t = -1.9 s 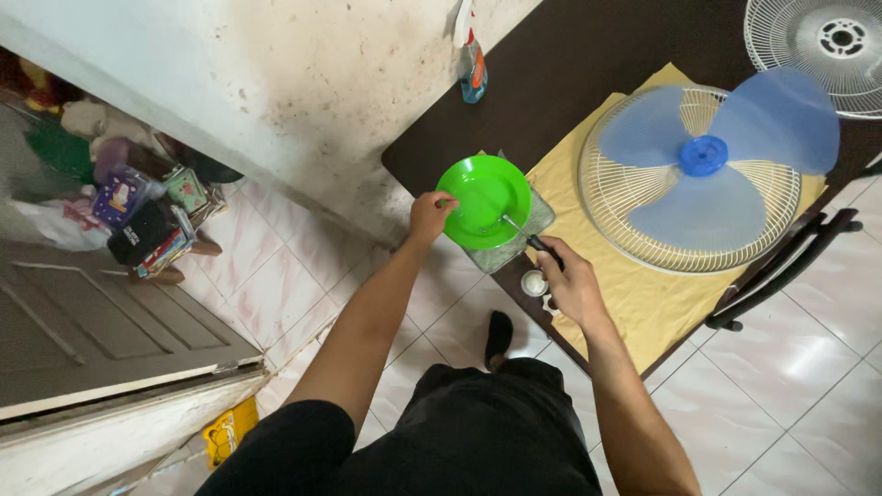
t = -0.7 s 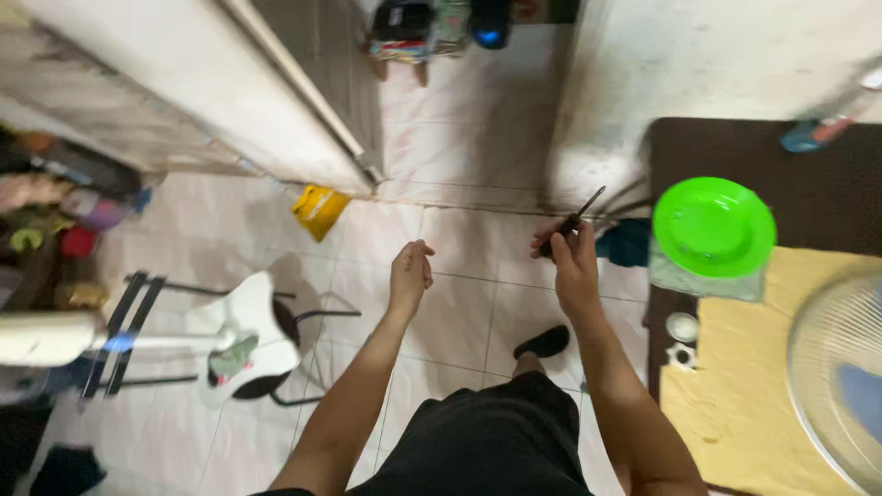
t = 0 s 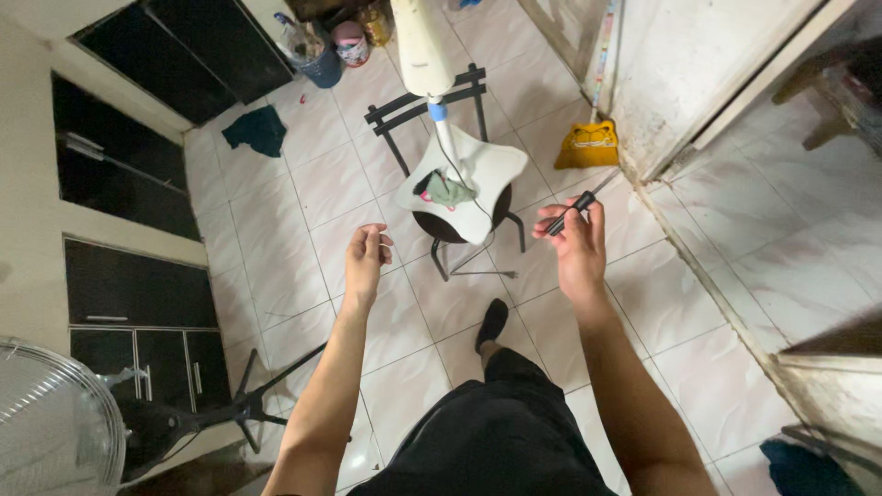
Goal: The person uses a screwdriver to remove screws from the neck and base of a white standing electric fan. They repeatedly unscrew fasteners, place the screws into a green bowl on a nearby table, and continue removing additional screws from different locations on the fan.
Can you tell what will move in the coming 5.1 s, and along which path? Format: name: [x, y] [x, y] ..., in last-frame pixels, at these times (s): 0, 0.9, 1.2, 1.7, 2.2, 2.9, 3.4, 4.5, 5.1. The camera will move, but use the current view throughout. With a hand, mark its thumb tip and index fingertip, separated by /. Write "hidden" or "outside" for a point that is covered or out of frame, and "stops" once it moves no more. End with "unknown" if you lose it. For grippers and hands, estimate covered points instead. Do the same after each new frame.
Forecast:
black-handled screwdriver: [580, 204] [461, 96] [457, 92] [437, 76] [436, 75] [430, 73] [428, 70] [435, 82] [436, 83]
white standing fan body: [433, 85] [443, 66] [452, 70] [456, 80] [448, 69] [451, 66] [457, 57] stops
left hand: [374, 229]/[386, 229] [425, 32]/[398, 1] [422, 26]/[428, 9] [413, 27]/[425, 13] [408, 21]/[420, 1] [398, 22]/outside stops
right hand: [573, 215]/[571, 205] [459, 101]/[459, 109] [456, 98]/[453, 106] [430, 76]/[439, 85] [444, 75]/[430, 85] [422, 69]/[433, 91] [424, 69]/[434, 87] [440, 80]/[429, 95] [436, 76]/[431, 87]

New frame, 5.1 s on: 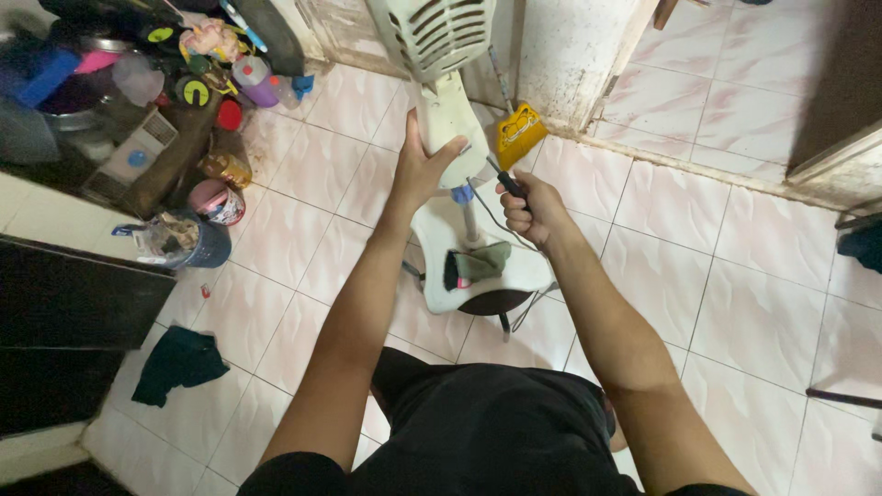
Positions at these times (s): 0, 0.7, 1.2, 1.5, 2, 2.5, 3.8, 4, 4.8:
right hand: [503, 173]/[499, 188] [506, 175]/[503, 194] [521, 167]/[502, 192] [510, 176]/[515, 185] [511, 176]/[504, 194] [523, 161]/[500, 189] [518, 172]/[506, 191] [510, 174]/[505, 192] [509, 185]/[514, 186]

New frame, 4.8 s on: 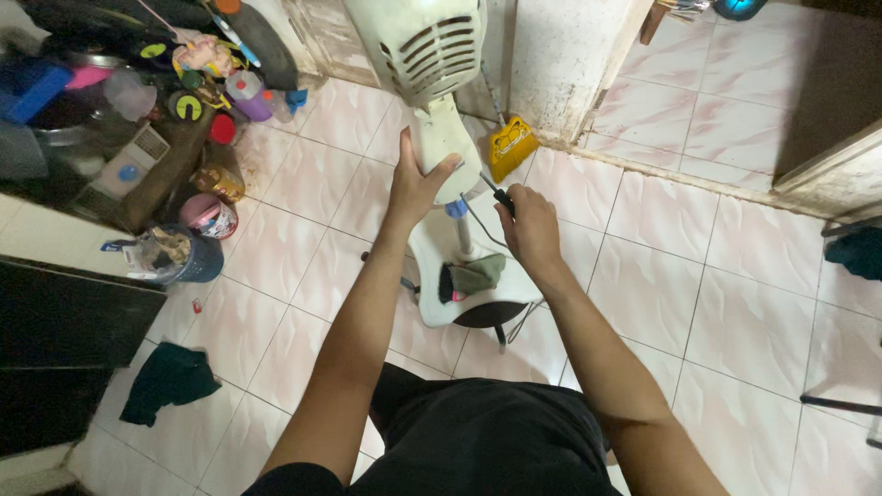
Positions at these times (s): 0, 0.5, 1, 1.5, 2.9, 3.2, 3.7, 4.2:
left hand: [456, 159]/[426, 122] [457, 159]/[424, 123] [456, 160]/[427, 123] [454, 159]/[423, 122] [460, 184]/[412, 146] [460, 187]/[403, 148] stops
right hand: [503, 201]/[508, 202] [508, 191]/[499, 212] [515, 188]/[502, 207] [494, 197]/[517, 187] [500, 186]/[500, 206] [496, 199]/[508, 198] [498, 195]/[507, 201] [496, 205]/[509, 202]

